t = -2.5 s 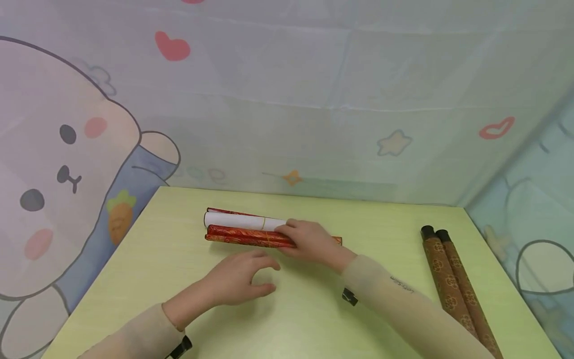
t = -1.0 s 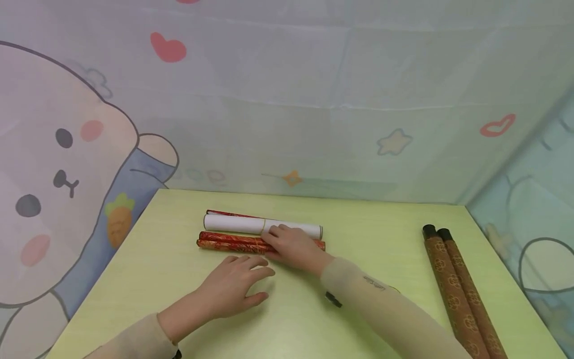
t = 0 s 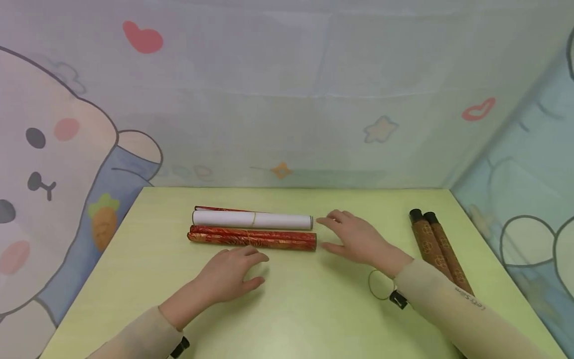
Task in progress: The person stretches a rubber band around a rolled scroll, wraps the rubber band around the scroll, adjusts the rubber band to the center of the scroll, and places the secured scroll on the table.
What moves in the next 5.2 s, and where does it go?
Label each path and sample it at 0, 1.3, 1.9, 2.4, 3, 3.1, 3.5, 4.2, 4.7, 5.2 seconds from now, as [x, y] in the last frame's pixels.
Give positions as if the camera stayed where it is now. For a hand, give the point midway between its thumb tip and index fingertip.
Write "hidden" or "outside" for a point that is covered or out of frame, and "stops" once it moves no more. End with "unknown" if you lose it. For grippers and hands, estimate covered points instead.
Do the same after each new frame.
thin yellow rubber band: [381, 285] [382, 284] [383, 285] [381, 285] [347, 250] [344, 250] [335, 242] [324, 230] [321, 234] [314, 223]
left hand: [265, 264] [278, 259] [279, 259] [289, 253] [299, 242] [301, 240] [313, 235] [315, 231] [313, 225] [307, 220]
right hand: [315, 231] [370, 270] [373, 266] [372, 259] [348, 236] [344, 232] [337, 224] [330, 216] [324, 221] [315, 224]

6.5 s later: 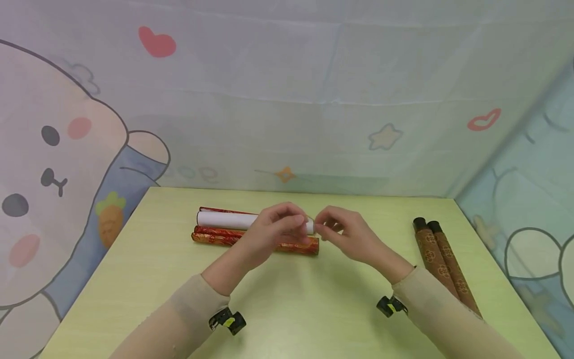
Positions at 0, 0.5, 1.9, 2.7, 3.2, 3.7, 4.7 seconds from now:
thin yellow rubber band: [310, 225] [306, 215] [296, 213] [293, 212] [290, 213] [289, 214] [291, 219]
left hand: [302, 219] [303, 212] [304, 201] [303, 202] [303, 207] [302, 210] [303, 216]
right hand: [311, 225] [302, 231] [294, 232] [296, 230] [300, 233] [307, 232] [318, 231]

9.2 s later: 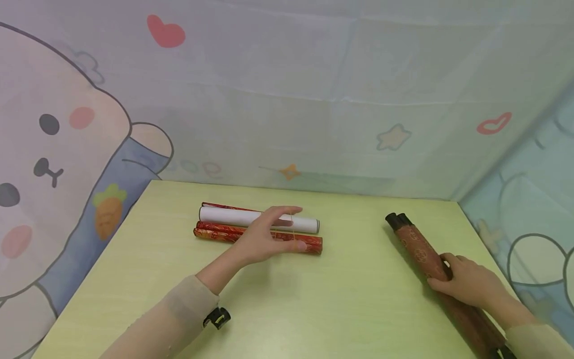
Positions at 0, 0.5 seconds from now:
brown double-roll scroll with black ends: [440, 278] [419, 263]
right hand: [423, 263] [403, 255]

